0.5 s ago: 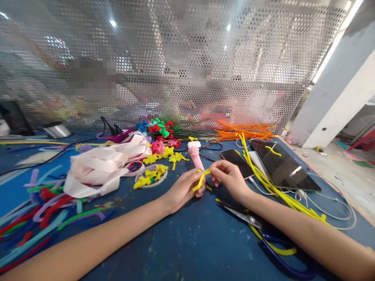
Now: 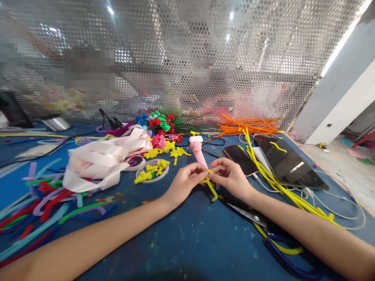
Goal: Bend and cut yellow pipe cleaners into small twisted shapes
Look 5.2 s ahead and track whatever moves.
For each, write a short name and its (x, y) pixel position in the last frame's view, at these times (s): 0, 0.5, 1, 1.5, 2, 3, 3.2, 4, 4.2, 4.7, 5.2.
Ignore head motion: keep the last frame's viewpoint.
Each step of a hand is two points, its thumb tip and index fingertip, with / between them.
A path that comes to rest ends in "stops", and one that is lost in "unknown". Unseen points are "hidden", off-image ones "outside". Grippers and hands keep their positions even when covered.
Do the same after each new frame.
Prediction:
short yellow pipe cleaner: (210, 184) (211, 178) (210, 176) (208, 181) (210, 179) (205, 180) (207, 183) (208, 181) (206, 178) stops
right hand: (208, 177)/(211, 168) (212, 172)/(215, 165) (212, 172)/(210, 172) (211, 177)/(208, 178) (211, 172)/(212, 172) (208, 191)/(206, 195) (210, 197)/(211, 200) (211, 180)/(215, 187) (205, 187)/(208, 187) (209, 178)/(207, 172) (205, 189)/(207, 172)

